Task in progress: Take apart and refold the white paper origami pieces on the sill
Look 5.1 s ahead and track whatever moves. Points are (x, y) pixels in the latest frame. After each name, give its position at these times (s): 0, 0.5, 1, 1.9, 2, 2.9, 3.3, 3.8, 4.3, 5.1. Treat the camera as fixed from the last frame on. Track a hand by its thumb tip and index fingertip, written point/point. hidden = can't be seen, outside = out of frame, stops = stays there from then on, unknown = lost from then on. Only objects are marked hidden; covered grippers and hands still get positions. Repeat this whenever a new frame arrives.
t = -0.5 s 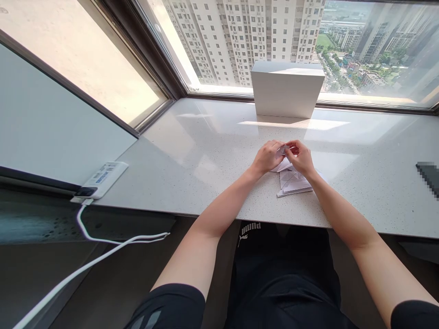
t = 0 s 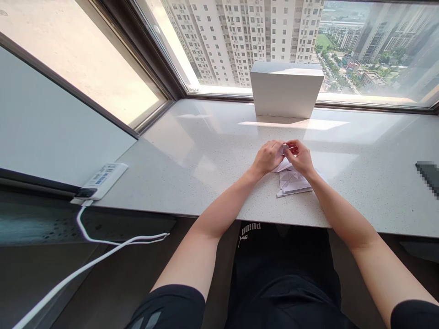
small folded white origami bundle: (284, 150) (283, 150) (282, 148) (283, 145) (283, 145) (282, 145) (282, 146) (282, 145) (281, 145) (291, 139)
left hand: (281, 154)/(286, 145) (281, 154)/(286, 147) (280, 153)/(284, 145) (281, 151)/(281, 152) (281, 151)/(281, 152) (278, 151)/(279, 152) (279, 152)/(279, 152) (278, 151)/(279, 150) (277, 151)/(278, 150) (283, 155)/(279, 144)
right hand: (281, 147)/(285, 146) (281, 148)/(289, 145) (281, 149)/(287, 150) (283, 144)/(289, 147) (283, 144)/(289, 147) (282, 144)/(287, 147) (283, 145)/(288, 147) (284, 146)/(288, 147) (283, 147)/(286, 148) (295, 140)/(298, 141)

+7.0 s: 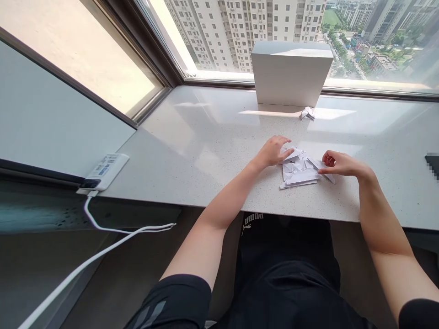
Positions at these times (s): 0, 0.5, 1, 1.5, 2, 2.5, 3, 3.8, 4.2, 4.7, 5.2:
white paper boat: (322, 169) (318, 144) (294, 146) (284, 138) (285, 138) (287, 139) (289, 144) (293, 139) (291, 138) (292, 138) (288, 145)
white paper boat: hidden hidden (302, 184) (302, 184) (302, 184) (299, 177) (302, 148) hidden hidden hidden hidden
white paper boat: (298, 185) (298, 185) (298, 185) (298, 185) (298, 185) (298, 185) (298, 185) (298, 185) (289, 188) (291, 183) (302, 145)
left hand: (291, 150)/(291, 144) (294, 164)/(291, 161) (291, 140)/(287, 144) (281, 131)/(276, 137) (281, 131)/(277, 138) (281, 134)/(279, 139) (284, 140)/(288, 144) (284, 135)/(282, 138) (280, 134)/(280, 137) (281, 134)/(280, 138) (286, 139)/(286, 144)
right hand: (316, 170)/(324, 164) (315, 144)/(317, 147) (301, 144)/(302, 136) (296, 166)/(292, 164) (300, 182)/(303, 172) (300, 182)/(310, 182) (308, 154)/(305, 150) (302, 161)/(308, 157) (299, 197)/(301, 190) (303, 194)/(303, 189) (309, 148)/(303, 147)

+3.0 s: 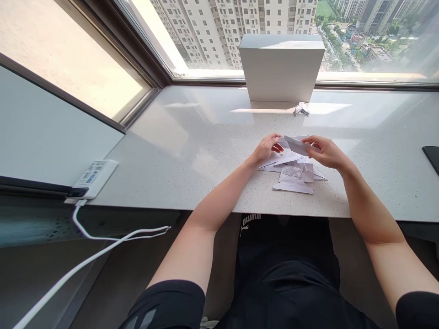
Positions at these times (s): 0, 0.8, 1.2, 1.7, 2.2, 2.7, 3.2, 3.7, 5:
white paper boat: (283, 142) (288, 136) (286, 135) (287, 135) (283, 143) (292, 144) (293, 143) (294, 140) (293, 139)
white paper boat: (294, 187) (294, 187) (285, 187) (287, 182) (296, 143) hidden hidden hidden hidden
left hand: (279, 137)/(283, 142) (278, 132)/(277, 136) (275, 132)/(274, 135) (276, 132)/(275, 136) (281, 136)/(281, 141) (281, 133)/(284, 144) (284, 133)/(283, 143) (281, 130)/(282, 140) (280, 134)/(281, 135)
right hand: (303, 151)/(300, 147) (298, 158)/(303, 155) (296, 195)/(297, 188) (300, 192)/(299, 187) (304, 145)/(298, 144) (301, 144)/(304, 143) (303, 140)/(306, 135) (305, 134)/(311, 138) (305, 135)/(312, 137)

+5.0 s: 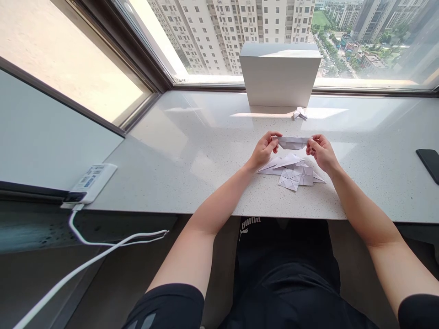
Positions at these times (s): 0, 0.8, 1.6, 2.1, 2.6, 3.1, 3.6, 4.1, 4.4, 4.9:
left hand: (280, 138)/(280, 138) (276, 141)/(283, 138) (276, 151)/(284, 144) stops
right hand: (304, 138)/(311, 140) (304, 139)/(311, 140) (299, 144)/(308, 145) (299, 145)/(307, 144) (300, 148)/(305, 141) (303, 152)/(304, 148) (300, 148)/(303, 143) stops

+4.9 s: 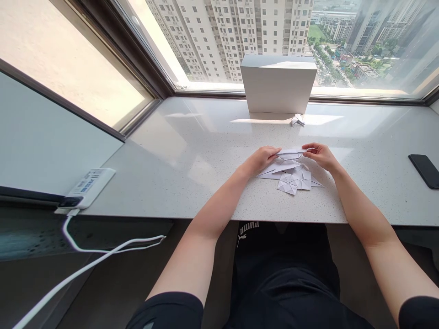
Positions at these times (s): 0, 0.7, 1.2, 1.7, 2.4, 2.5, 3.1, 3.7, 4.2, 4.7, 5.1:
white paper boat: (290, 154) (293, 154) (325, 128) (320, 120) stops
white paper airplane: (286, 166) (286, 166) (286, 166) (286, 166) (286, 166) (286, 166) (286, 166) (282, 149) (278, 141) (271, 137) (261, 135)
square folded white origami: hidden hidden hidden hidden hidden hidden hidden (287, 161) (291, 159) (302, 170) (302, 170)
left hand: (275, 156)/(283, 151) (277, 156)/(285, 150) (278, 154)/(281, 144) (281, 157)/(280, 150) (281, 155)/(278, 152) (281, 155)/(278, 152) (287, 165)/(286, 160) (278, 152)/(277, 154) (278, 144)/(274, 146) (272, 140)/(269, 138) (266, 140)/(263, 138)
right hand: (299, 154)/(300, 149) (302, 151)/(306, 148) (336, 128)/(343, 123) (333, 122)/(338, 114) (337, 119)/(340, 114) (339, 121)/(341, 116) (292, 158)/(289, 158) (294, 160)/(293, 157) (294, 162)/(291, 155) (302, 157)/(299, 160) (273, 172)/(266, 167)

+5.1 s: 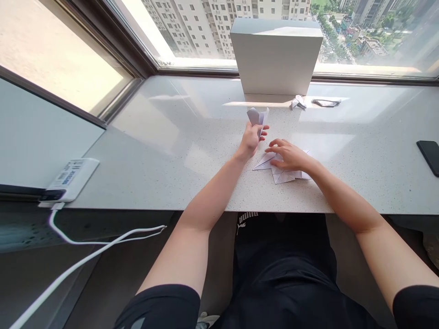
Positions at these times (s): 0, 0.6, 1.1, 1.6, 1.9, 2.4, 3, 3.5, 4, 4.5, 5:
white paper airplane: (258, 120) (263, 118) (258, 117) (276, 126) (280, 128) (277, 129) (286, 132) (280, 128) (276, 125) stops
white paper airplane: (265, 162) (269, 160) (268, 159) (283, 134) (287, 133) (286, 133) hidden hidden hidden hidden hidden
white paper airplane: (317, 172) (317, 172) (317, 172) (317, 172) (317, 172) (317, 172) (317, 172) (317, 172) (313, 166) (309, 161) (305, 156)
square folded white origami: (303, 158) (303, 158) (303, 158) (303, 158) (303, 158) (303, 158) (303, 158) (303, 158) (288, 155) (282, 150) (286, 145)
square folded white origami: (304, 171) (304, 171) (304, 171) (304, 171) (304, 171) (304, 171) (304, 171) (304, 171) (295, 171) (287, 165) (294, 160)
square folded white origami: (283, 174) (283, 174) (283, 174) (283, 174) (283, 174) (283, 174) (283, 174) (283, 174) (278, 176) (273, 176) (273, 176)
left hand: (263, 126)/(261, 123) (265, 126)/(261, 124) (263, 115)/(260, 123) (276, 132)/(276, 136) (284, 135)/(283, 139) (278, 132)/(279, 138) (288, 137)/(286, 141) (279, 131)/(278, 135) (275, 127)/(274, 131) stops
right hand: (271, 161)/(263, 155) (274, 162)/(267, 160) (274, 163)/(268, 164) (283, 142)/(281, 140) (290, 139)/(294, 128) (291, 135)/(291, 130) (291, 134)/(293, 129) (316, 168)/(316, 161) (302, 178)/(300, 165) (297, 170)/(294, 161) (306, 168)/(297, 153)

